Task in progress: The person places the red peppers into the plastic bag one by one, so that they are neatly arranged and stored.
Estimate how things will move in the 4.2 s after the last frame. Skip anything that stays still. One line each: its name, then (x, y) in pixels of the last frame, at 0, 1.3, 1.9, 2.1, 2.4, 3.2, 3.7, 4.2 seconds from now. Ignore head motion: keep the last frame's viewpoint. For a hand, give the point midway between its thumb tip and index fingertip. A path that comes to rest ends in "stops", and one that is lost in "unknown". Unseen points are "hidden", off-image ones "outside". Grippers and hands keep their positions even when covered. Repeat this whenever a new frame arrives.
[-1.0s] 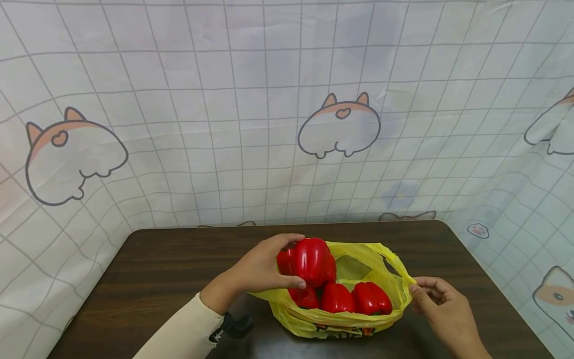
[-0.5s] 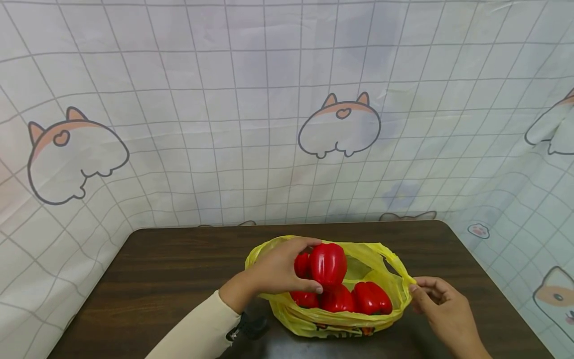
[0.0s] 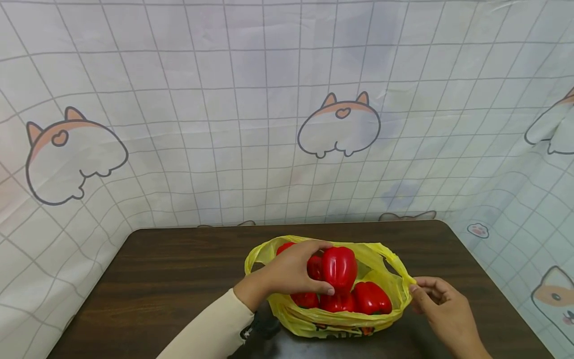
red bell pepper: (339, 269) (350, 264) (351, 260) (351, 259) (352, 259) (352, 264) stops
left hand: (331, 263) (344, 260) (347, 258) (346, 257) (346, 258) (347, 262) (345, 255) (324, 248)

